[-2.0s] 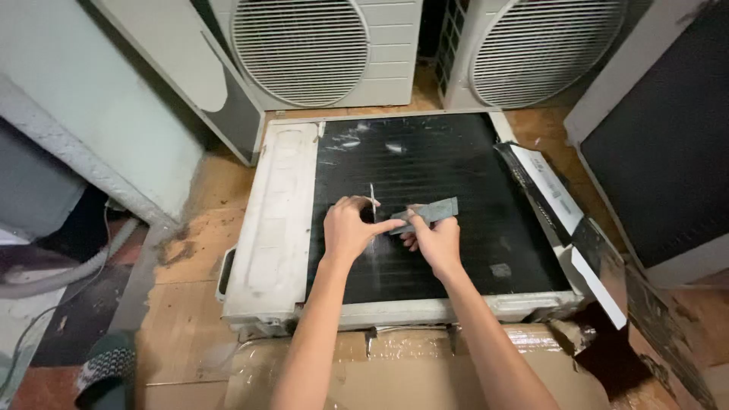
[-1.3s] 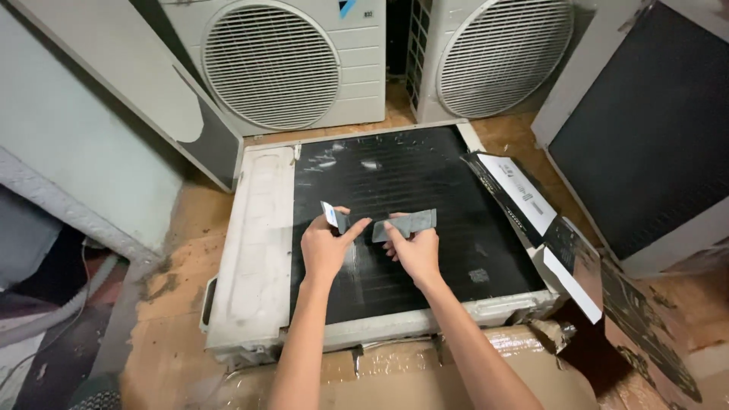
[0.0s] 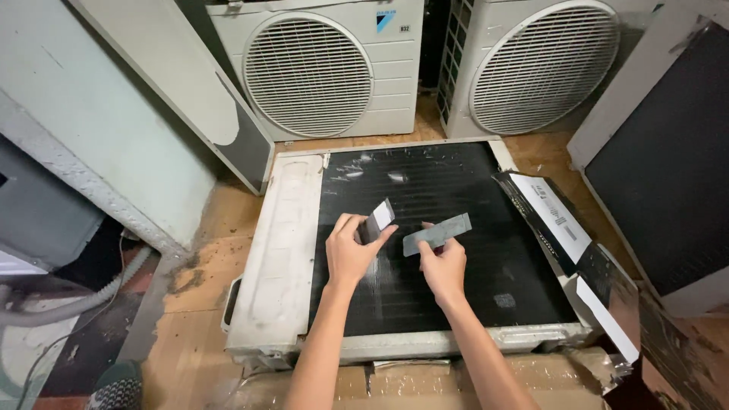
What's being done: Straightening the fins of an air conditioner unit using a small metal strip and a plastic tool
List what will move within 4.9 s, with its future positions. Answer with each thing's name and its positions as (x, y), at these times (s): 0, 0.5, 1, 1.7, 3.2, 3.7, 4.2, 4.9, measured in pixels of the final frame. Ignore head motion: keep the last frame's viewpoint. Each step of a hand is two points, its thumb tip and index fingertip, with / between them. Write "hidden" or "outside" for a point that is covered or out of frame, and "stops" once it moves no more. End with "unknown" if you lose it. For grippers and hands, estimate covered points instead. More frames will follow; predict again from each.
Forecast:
thin metal strip with white label: (377, 221) (371, 218) (388, 176) (401, 164) (395, 161) (399, 158) stops
flat gray scraper tool: (436, 235) (433, 238) (473, 173) (458, 169) (430, 166) (425, 164) (426, 164) (444, 163)
left hand: (393, 227)/(369, 225) (399, 231)/(376, 217) (415, 192)/(400, 172) (419, 181)/(409, 162) (401, 158)/(402, 157) (406, 161)/(402, 162) (410, 159)/(403, 161) (411, 182)/(405, 162)
right hand: (421, 246)/(424, 229) (417, 252)/(420, 234) (464, 171)/(457, 189) (450, 167)/(443, 179) (419, 168)/(418, 186) (416, 169)/(416, 189) (417, 167)/(416, 187) (436, 163)/(432, 175)

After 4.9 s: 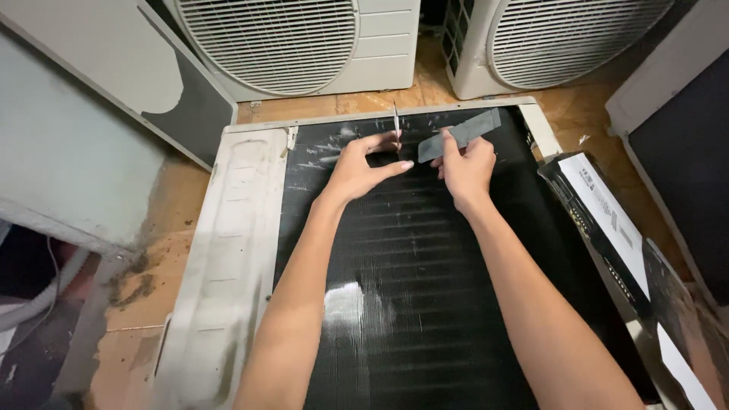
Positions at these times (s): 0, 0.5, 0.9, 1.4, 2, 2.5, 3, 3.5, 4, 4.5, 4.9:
flat gray scraper tool: (459, 134) (456, 136) (452, 137) (448, 138) (441, 140) (445, 138) (444, 138) (442, 139) (440, 139) stops
right hand: (447, 135)/(441, 153) (444, 137)/(434, 162) (442, 140)/(432, 163) (437, 139)/(430, 173) (426, 142)/(423, 174) (433, 140)/(428, 170) (432, 141)/(423, 166) (426, 142)/(426, 172) (428, 143)/(421, 170) (422, 142)/(423, 174) (418, 146)/(413, 176)

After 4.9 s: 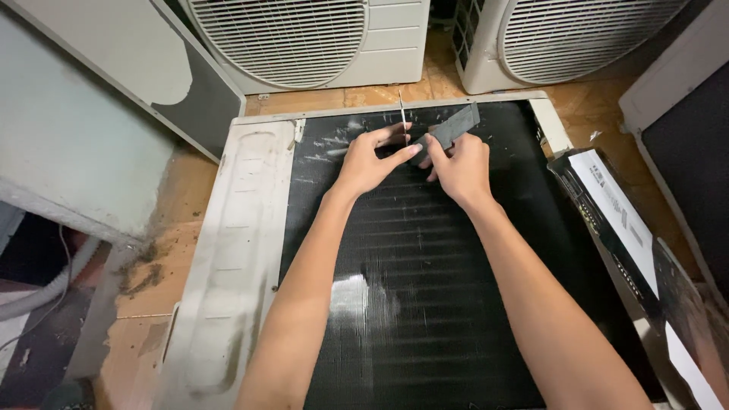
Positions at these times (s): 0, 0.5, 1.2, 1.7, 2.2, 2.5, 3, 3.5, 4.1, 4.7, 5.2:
flat gray scraper tool: (444, 133) (453, 137) (448, 141) (448, 142) (439, 138) (433, 136) (425, 135) (432, 124) (435, 123) (437, 125) (442, 125)
left hand: (418, 148)/(410, 124) (417, 149)/(409, 124) (420, 147)/(410, 123) (419, 148)/(411, 124) (418, 149)/(412, 126) (416, 147)/(411, 125) (406, 153)/(411, 129) (402, 153)/(409, 127) (416, 156)/(412, 128) (421, 167)/(414, 132) (418, 165)/(411, 133)
right hand: (426, 139)/(421, 170) (434, 140)/(433, 167) (434, 150)/(428, 158) (434, 150)/(430, 165) (431, 147)/(437, 172) (427, 143)/(429, 166) (422, 147)/(425, 161) (424, 136)/(430, 154) (423, 130)/(431, 153) (427, 132)/(424, 148) (427, 131)/(427, 154)

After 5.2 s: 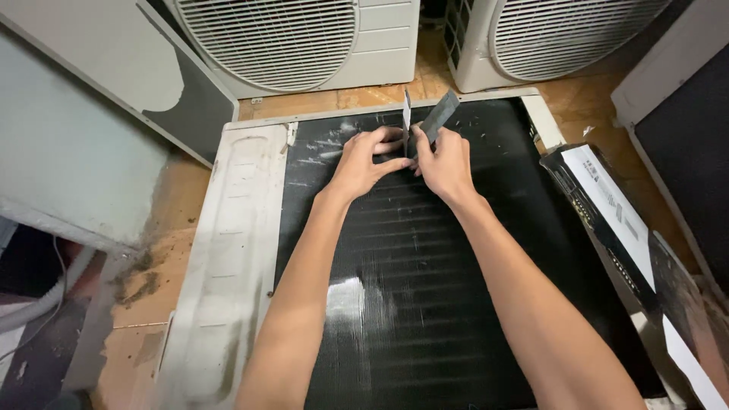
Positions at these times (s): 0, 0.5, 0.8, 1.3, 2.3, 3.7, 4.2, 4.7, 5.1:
thin metal strip with white label: (407, 124) (402, 121) (398, 123) (391, 119) (399, 120) (394, 119) (394, 116) (397, 118) (399, 119)
flat gray scraper tool: (433, 125) (468, 123) (471, 123) (472, 121) (441, 125) (411, 113) (412, 113) (419, 119) (446, 101)
left hand: (410, 166)/(402, 135) (414, 153)/(405, 126) (410, 151)/(403, 125) (408, 147)/(401, 120) (412, 142)/(405, 124) (404, 130)/(402, 131) stops
right hand: (417, 132)/(418, 155) (462, 112)/(447, 120) (461, 121)/(456, 118) (460, 121)/(458, 120) (420, 137)/(436, 172) (397, 137)/(414, 133) (403, 149)/(414, 140) (398, 154)/(409, 144) (424, 111)/(429, 110)

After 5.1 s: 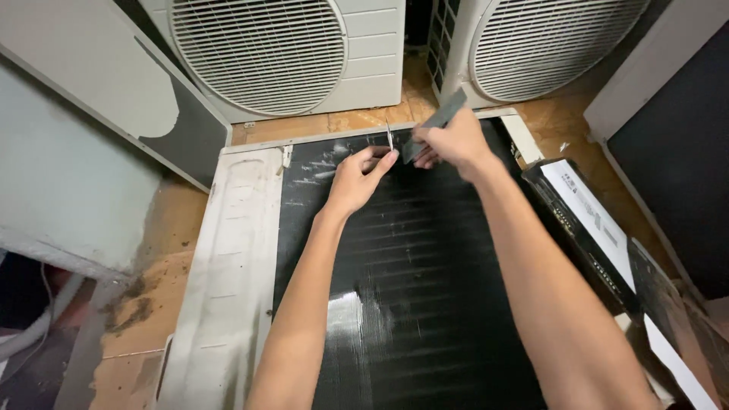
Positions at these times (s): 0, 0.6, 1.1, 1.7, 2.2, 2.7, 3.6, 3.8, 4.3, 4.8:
thin metal strip with white label: (391, 143) (396, 152) (386, 148) (367, 136) (369, 148) (369, 153) (366, 154) (365, 153) (364, 154) (378, 145)
flat gray scraper tool: (434, 125) (450, 156) stops
left hand: (397, 156)/(394, 153) (402, 184)/(397, 154) (399, 178)/(392, 151) (393, 163)/(381, 149) (390, 170)/(380, 149) (389, 169)/(378, 150) (388, 172)/(377, 151) (387, 170)/(376, 151) (385, 170)/(377, 151) (392, 168)/(385, 146)
right hand: (414, 135)/(419, 134) (432, 164)/(440, 145) (427, 157)/(439, 141) (433, 153)/(427, 168) (432, 153)/(426, 171) (433, 153)/(425, 171) (431, 155)/(425, 172) (434, 153)/(423, 171) (431, 154)/(428, 174) (430, 157)/(428, 175)

